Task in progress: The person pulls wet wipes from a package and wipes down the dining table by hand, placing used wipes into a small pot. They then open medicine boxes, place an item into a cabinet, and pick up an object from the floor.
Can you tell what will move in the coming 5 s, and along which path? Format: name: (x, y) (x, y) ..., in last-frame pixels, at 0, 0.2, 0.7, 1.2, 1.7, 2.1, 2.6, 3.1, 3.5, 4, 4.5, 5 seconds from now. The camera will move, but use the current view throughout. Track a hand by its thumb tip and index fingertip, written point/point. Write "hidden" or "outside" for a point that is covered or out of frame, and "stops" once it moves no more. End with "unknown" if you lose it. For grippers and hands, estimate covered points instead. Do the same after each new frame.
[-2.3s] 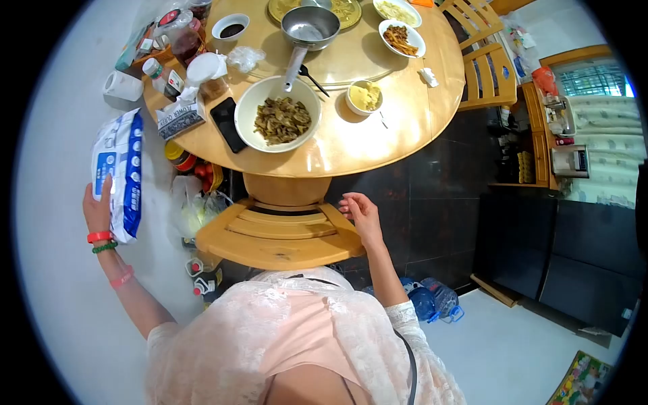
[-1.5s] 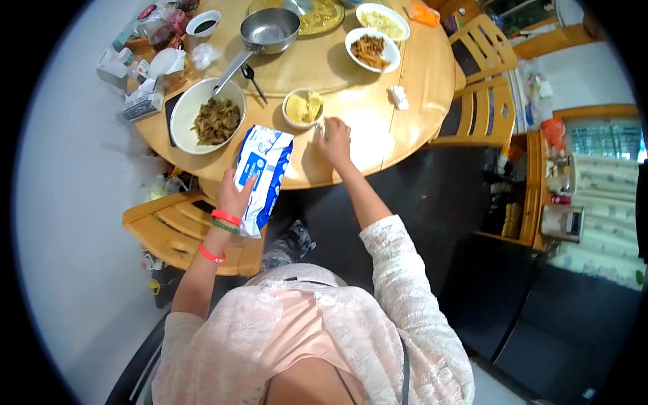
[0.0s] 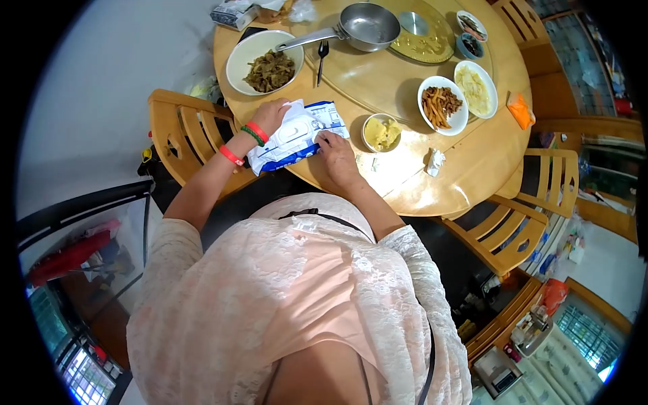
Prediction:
blue and white wet wipes package: (299, 138) (288, 141) (288, 133) (282, 132) (280, 132) (279, 131) (288, 130) (293, 131) (280, 142) (245, 132) stops
white wet wipe: hidden hidden hidden hidden hidden hidden (290, 138) (284, 125) (284, 104) (273, 99) (266, 97) (321, 102)
left hand: (288, 106)/(289, 101) (287, 102)/(285, 103) (279, 113)/(277, 108) (276, 113)/(277, 108) (271, 110)/(272, 106) (280, 149)/(280, 121) (285, 144)/(284, 121) (286, 141)/(284, 118) (283, 130)/(279, 112) (263, 121)/(266, 95) (220, 88)/(245, 77) (211, 87)/(237, 82)
right hand: (323, 151)/(318, 139) (312, 142)/(309, 134) (292, 135)/(292, 135) (293, 130)/(296, 130) (291, 137)/(292, 138) (293, 131)/(297, 130) (296, 128)/(300, 126) (287, 128)/(291, 128) (326, 81)/(328, 82) (323, 91)/(317, 95) (304, 111)/(305, 103) (340, 105)/(340, 105)

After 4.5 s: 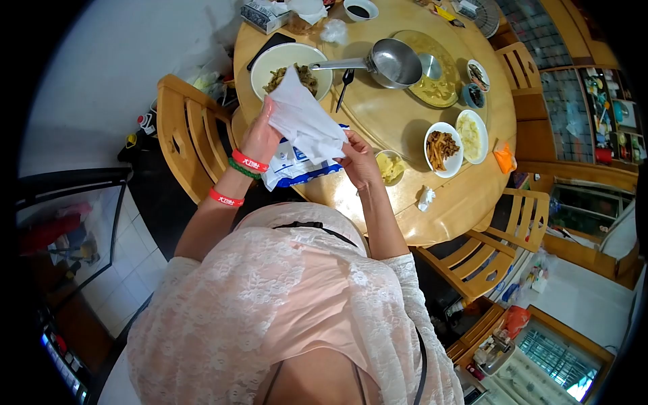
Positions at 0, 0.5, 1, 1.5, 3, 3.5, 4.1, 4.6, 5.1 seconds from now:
blue and white wet wipes package: (301, 162) (301, 162) (301, 162) (309, 154) (304, 153) (314, 146) (313, 140) (322, 143) (325, 148)
white wet wipe: (307, 119) (350, 134) (341, 194) (321, 167) hidden hidden (332, 157) (422, 225) (419, 235)
torn piece of white wet wipe: hidden (274, 113) (302, 141) (300, 149) (295, 147) (313, 156) hidden hidden hidden
left hand: (266, 99)/(289, 93) (247, 92)/(272, 93) (293, 133)/(300, 121) (298, 145)/(300, 138) (294, 149)/(295, 137) (306, 166)/(309, 148) (310, 166)/(311, 156) (319, 164)/(320, 149) (340, 74)/(343, 55)
right hand: (338, 142)/(340, 133) (367, 141)/(368, 141) (338, 167)/(331, 160) (324, 155)/(319, 145) (311, 167)/(310, 155) (320, 157)/(317, 144) (329, 161)/(339, 147) (442, 210)/(439, 210) (439, 221)/(436, 222)

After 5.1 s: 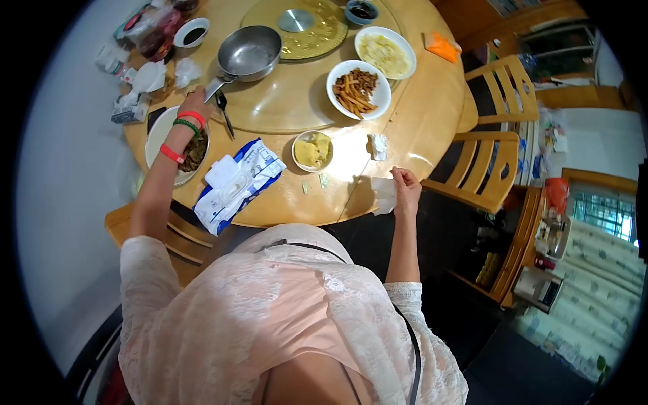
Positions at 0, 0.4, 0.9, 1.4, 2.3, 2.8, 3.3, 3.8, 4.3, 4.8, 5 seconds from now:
white wet wipe: (383, 195) (393, 211) (423, 185) (405, 123) (402, 91) (400, 95) (385, 105) (373, 116) (313, 99) (329, 99) (298, 120)
small steel saucepan: (249, 54) (257, 45) (376, 187) (373, 166) (364, 168) stops
white bowl of fries and meat: (358, 90) (358, 90) (358, 90) (358, 90) (318, 70) (282, 58) (281, 59) (281, 59) hidden hidden hidden
white bowl of cabbage: (385, 53) (385, 53) (385, 53) (385, 53) (385, 53) (383, 56) (364, 62) (350, 64) (286, 52) (278, 53) (278, 53)
clear plastic bowl cover: (187, 72) (187, 72) (187, 72) (187, 72) (187, 72) (187, 72) (187, 72) (198, 63) (215, 94) (242, 100) (248, 99)
left hand: (210, 106)/(200, 90) (222, 106)/(207, 101) (322, 215)/(316, 203) (328, 194)/(324, 182) (290, 83)/(289, 77) (257, 68)/(258, 64) (244, 60)/(242, 51) (194, 66)/(194, 64) (194, 99)/(204, 91) (218, 106)/(230, 95) (222, 109)/(233, 94)
right hand: (395, 168)/(394, 171) (408, 187)/(406, 189) (435, 161)/(433, 163) (411, 98)/(406, 99) (403, 75)/(397, 77) (404, 79)/(401, 81) (389, 88)/(384, 90) (379, 93)/(377, 95) (316, 72)/(313, 75) (318, 63)/(319, 76) (291, 83)/(288, 95)

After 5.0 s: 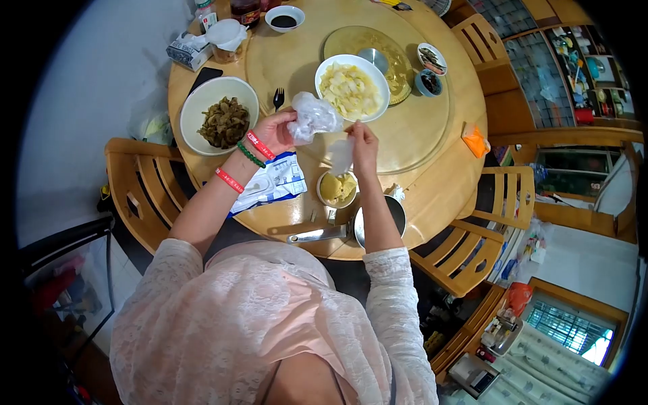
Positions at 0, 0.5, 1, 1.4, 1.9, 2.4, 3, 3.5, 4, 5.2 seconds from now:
white wet wipe: (341, 156) (337, 160) (324, 159) (326, 151) stops
clear plastic bowl cover: (315, 116) (315, 140) (298, 130) (313, 111) (335, 79) (317, 108) (327, 127) (315, 92) (307, 98) (337, 131)
left hand: (292, 114)/(307, 105) (288, 139)/(307, 136) (238, 92)/(246, 102) (244, 78)/(259, 75) (277, 62)/(299, 53) (302, 83)/(297, 80) (308, 123)/(303, 103) (316, 112)/(318, 74) (290, 81)/(299, 82) (288, 111)/(295, 113)
right hand: (355, 123)/(347, 132) (337, 130)/(338, 125) (344, 135)/(337, 136) (371, 131)/(364, 132) (385, 94)/(380, 80) (321, 132)/(340, 122) (360, 124)/(360, 114) (318, 97)/(323, 85) (356, 99)/(349, 79) (411, 147)/(394, 143)

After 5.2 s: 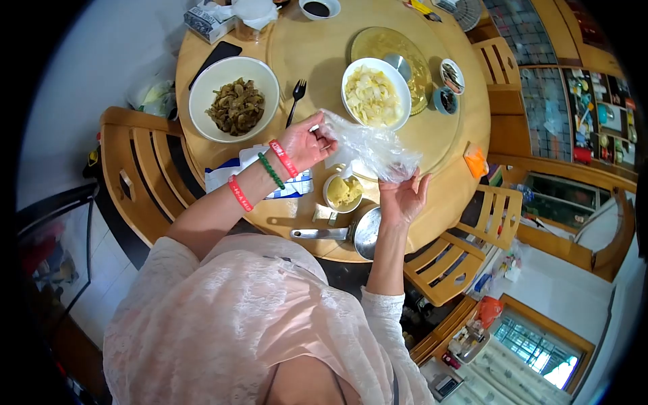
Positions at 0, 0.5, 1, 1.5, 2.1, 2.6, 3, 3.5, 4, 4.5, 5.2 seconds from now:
white wet wipe: (339, 154) (339, 154) (339, 154) (339, 154) (339, 154) (339, 154) (339, 154) (339, 154) (319, 106) (321, 115) (295, 32)
clear plastic bowl cover: (370, 148) (379, 162) (368, 102) (372, 83) (372, 94) (370, 101) stops
black plastic fork: (296, 100) (296, 100) (296, 100) (296, 100) (296, 100) (296, 100) (296, 100) (302, 98) (308, 97) (292, 202) (289, 202)
left hand: (319, 114)/(325, 117) (321, 132)/(316, 147) (349, 75)/(343, 90) (342, 49)/(346, 58) (320, 75)/(330, 84) (321, 85)/(332, 88) (324, 89)/(335, 91) (330, 89)/(329, 81) (293, 117)/(300, 105) (281, 210)/(283, 207) (219, 99)/(220, 91)
right hand: (433, 175)/(420, 169) (463, 191)/(455, 183) (424, 104)/(420, 106) (411, 99)/(405, 99) (414, 115)/(406, 109) (406, 119)/(393, 122) (403, 118)/(389, 121) (391, 138)/(392, 141) (307, 124)/(313, 106) (301, 133)/(317, 113) (282, 40)/(289, 25)

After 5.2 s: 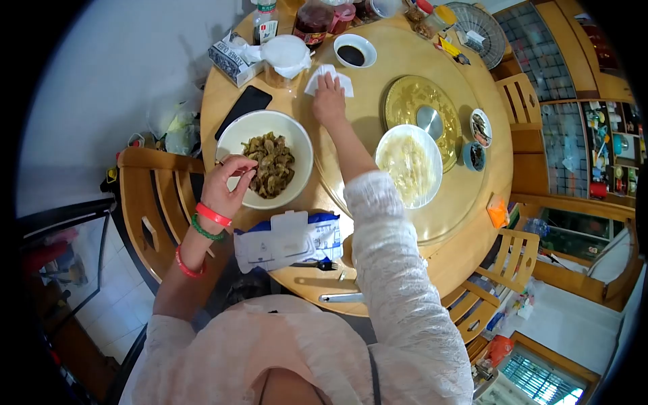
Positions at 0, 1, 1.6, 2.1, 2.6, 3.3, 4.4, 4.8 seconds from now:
white wet wipe: (329, 82) (420, 219) (390, 102) (431, 102) (340, 92) (424, 218) (424, 218) (421, 214)
small white bowl of dark sauce: (354, 52) (366, 57) (378, 55) (368, 43) (378, 51) (415, 134) (452, 153) (452, 153)
left hand: (251, 172)/(253, 163) (368, 78)/(360, 45) (362, 69)/(373, 38) (350, 59)/(362, 19) (356, 60)/(374, 29) (386, 141)/(410, 112) (340, 203)/(350, 182) (336, 174)/(336, 151)
right hand: (315, 92)/(322, 74) (411, 230)/(414, 213) (370, 115)/(364, 106) (412, 100)/(420, 92) (312, 103)/(327, 87) (407, 227)/(417, 209) (416, 233)/(418, 216) (401, 228)/(415, 210)

